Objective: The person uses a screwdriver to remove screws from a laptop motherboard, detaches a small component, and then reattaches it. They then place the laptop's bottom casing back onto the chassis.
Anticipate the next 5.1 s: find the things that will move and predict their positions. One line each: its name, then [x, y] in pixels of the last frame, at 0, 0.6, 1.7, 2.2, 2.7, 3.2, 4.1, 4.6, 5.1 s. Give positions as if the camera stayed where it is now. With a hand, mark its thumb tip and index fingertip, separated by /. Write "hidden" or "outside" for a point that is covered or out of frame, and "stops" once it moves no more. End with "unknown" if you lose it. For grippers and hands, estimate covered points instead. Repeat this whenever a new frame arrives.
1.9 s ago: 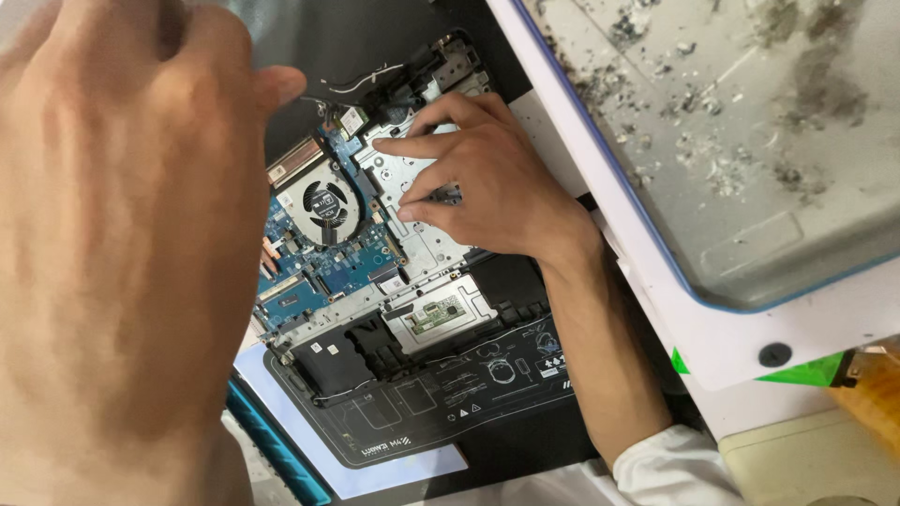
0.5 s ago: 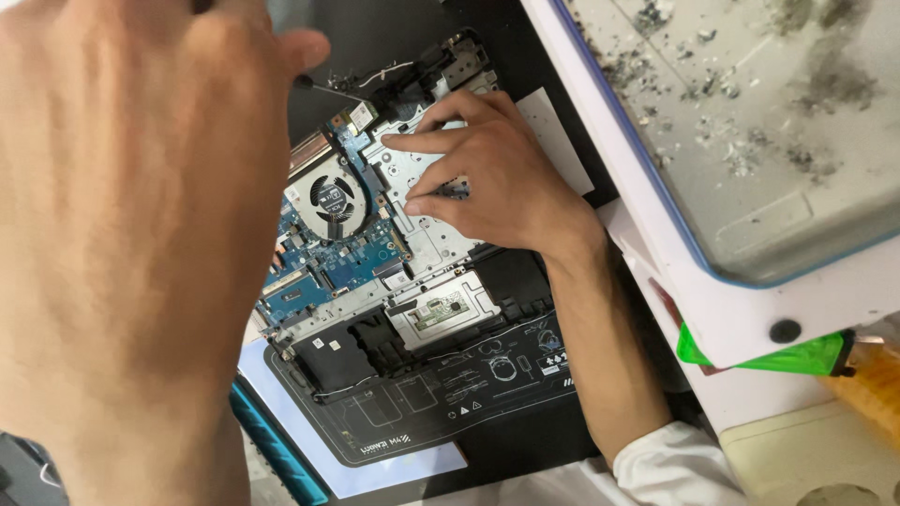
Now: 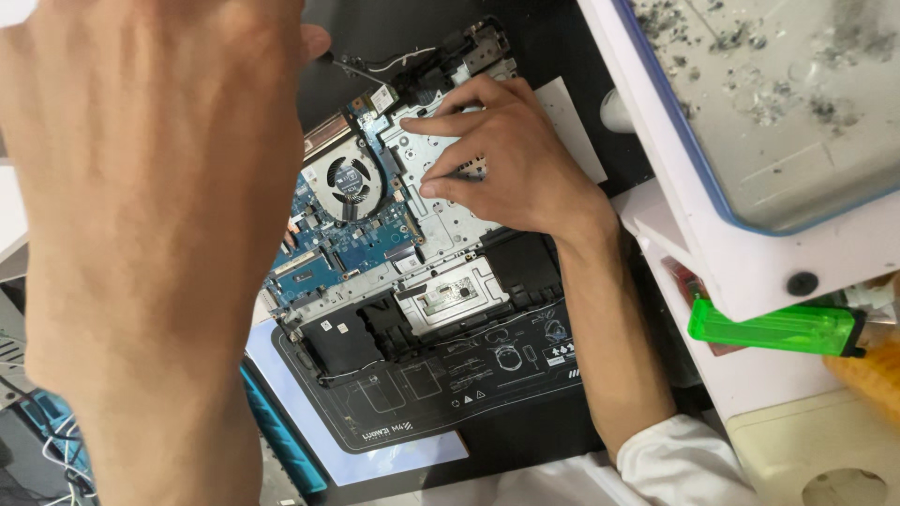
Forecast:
left hand: [278, 50]/[244, 23] [274, 72]/[251, 39] [268, 72]/[247, 11] [265, 63]/[262, 15] [324, 55]/[301, 22] [257, 69]/[251, 28] [247, 67]/[250, 32] [266, 79]/[235, 45] [284, 125]/[240, 145]
right hand: [421, 198]/[433, 189] [420, 197]/[431, 186] [421, 193]/[431, 186] [421, 195]/[432, 187] [423, 197]/[429, 188] [422, 194]/[429, 186] [420, 190]/[429, 184] [422, 191]/[431, 185] [427, 173]/[435, 158]

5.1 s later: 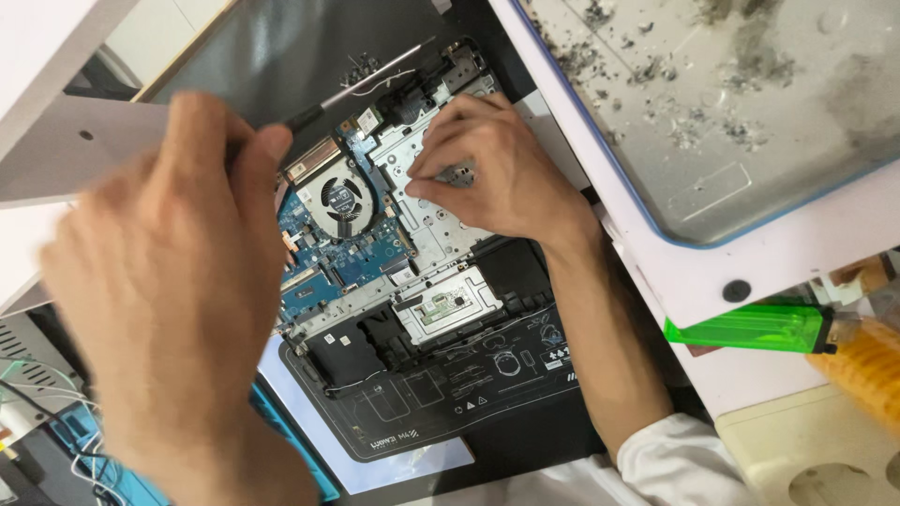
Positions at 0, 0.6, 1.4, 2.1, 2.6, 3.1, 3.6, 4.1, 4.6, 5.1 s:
black-handled precision screwdriver: [322, 107] [385, 146] [396, 147] [395, 149] [397, 146] [398, 145] [333, 103] [345, 88] [284, 231] [266, 171]
small Wi-Fi card with white label: [370, 121] [370, 121] [370, 121] [370, 121] [370, 121] [370, 121] [370, 121] [372, 116] [403, 180] [403, 180]
left hand: [269, 162]/[230, 182] [402, 185]/[395, 202] [407, 185]/[401, 199] [403, 186]/[404, 203] [404, 185]/[402, 199] [406, 182]/[407, 199] [360, 150]/[341, 140] [381, 133]/[357, 116] [258, 260]/[266, 254] [227, 208]/[225, 184]
right hand: [411, 195]/[419, 180] [458, 74]/[478, 123] [458, 77]/[476, 122] [460, 79]/[480, 122] [460, 77]/[483, 121] [457, 81]/[474, 120] [429, 113]/[447, 110] [430, 112]/[444, 109] [432, 137]/[425, 121] [429, 168]/[415, 157]

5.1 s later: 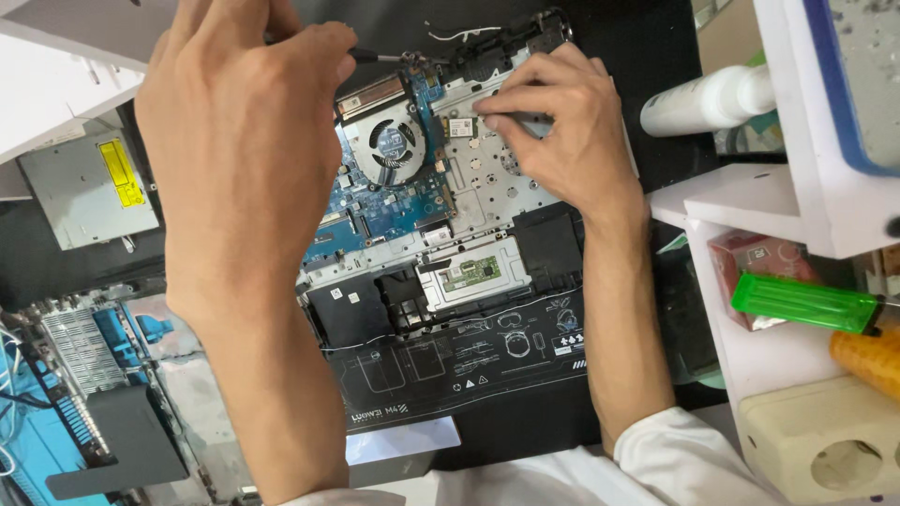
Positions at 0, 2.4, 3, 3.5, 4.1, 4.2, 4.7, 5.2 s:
left hand: [324, 87]/[333, 58] [331, 53]/[361, 61] [346, 56]/[367, 79] [341, 58]/[354, 84] [343, 55]/[351, 84] [340, 56]/[350, 86] [337, 58]/[348, 82] [337, 56]/[353, 78]

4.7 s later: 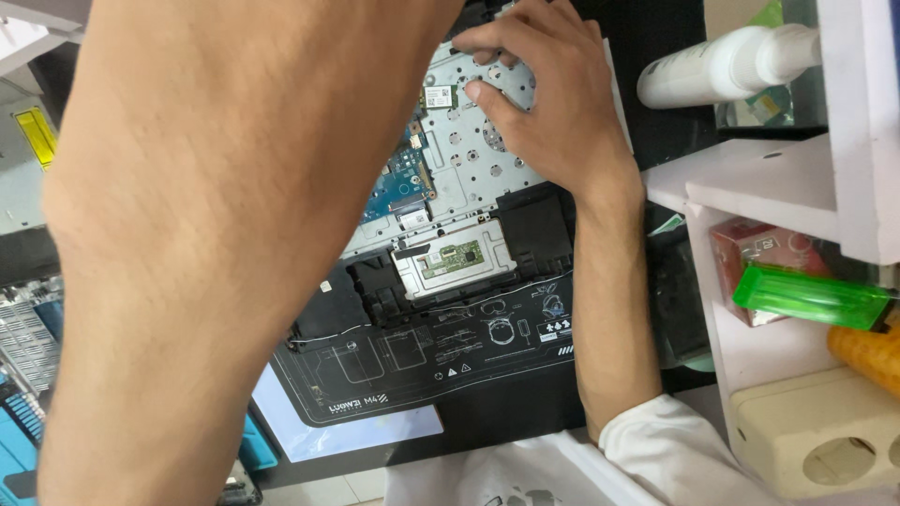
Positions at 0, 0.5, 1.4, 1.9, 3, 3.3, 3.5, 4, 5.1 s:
left hand: [275, 5]/[292, 37] [275, 1]/[296, 31] [256, 1]/[282, 24] outside/[295, 14] outside/[297, 6] outside/[300, 8] [260, 0]/[298, 9] [251, 3]/outside outside

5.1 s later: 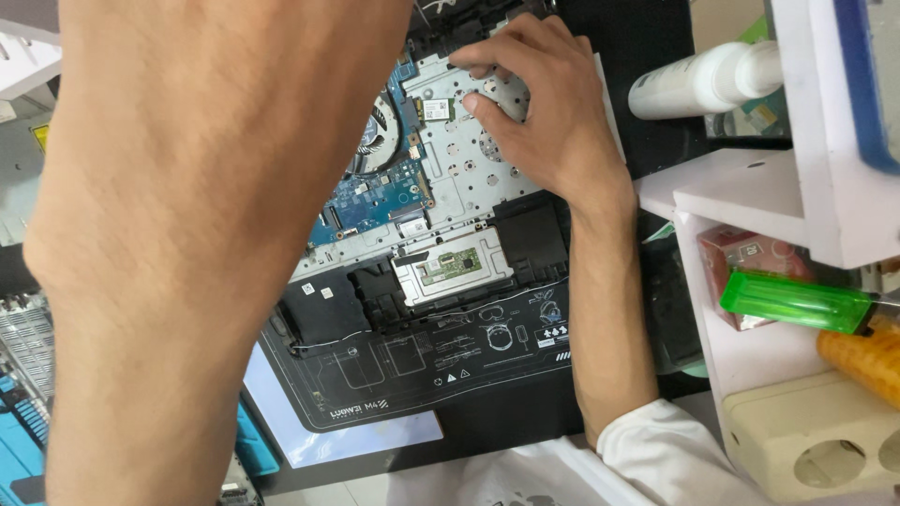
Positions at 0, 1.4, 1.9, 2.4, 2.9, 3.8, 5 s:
black-handled precision screwdriver: hidden hidden hidden hidden hidden [310, 50] [400, 104]
left hand: [249, 3]/[277, 14] outside/[266, 30] outside/[261, 30] outside/[260, 19] outside [231, 47]/[202, 59] [353, 93]/[336, 111]

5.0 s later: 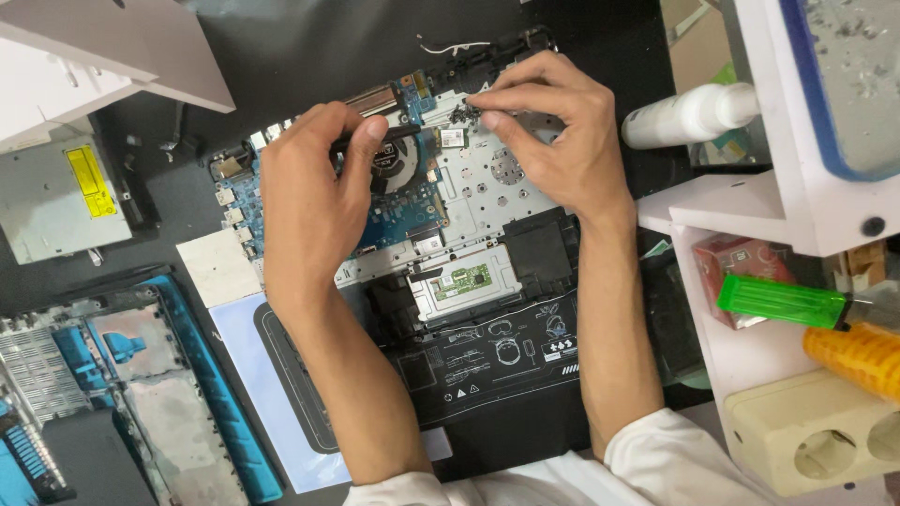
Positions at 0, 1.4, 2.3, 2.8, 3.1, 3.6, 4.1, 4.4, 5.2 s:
black-handled precision screwdriver: [420, 128] [419, 145] [423, 150] [420, 151] [419, 152] [419, 156] [419, 158] [374, 167] [379, 167]
left hand: [381, 118]/[363, 133] [394, 149]/[372, 149] [397, 159]/[379, 162] [389, 153]/[375, 161] [385, 148]/[373, 166] [389, 154]/[373, 170] [390, 158]/[372, 168] [343, 173]/[324, 179] [349, 175]/[327, 178]
right hand: [489, 120]/[477, 95] [477, 142]/[477, 106] [476, 153]/[476, 125] [473, 158]/[474, 127] [475, 161]/[480, 128] [479, 151]/[480, 135] [489, 128]/[491, 125] [517, 97]/[509, 109] [514, 93]/[508, 107]

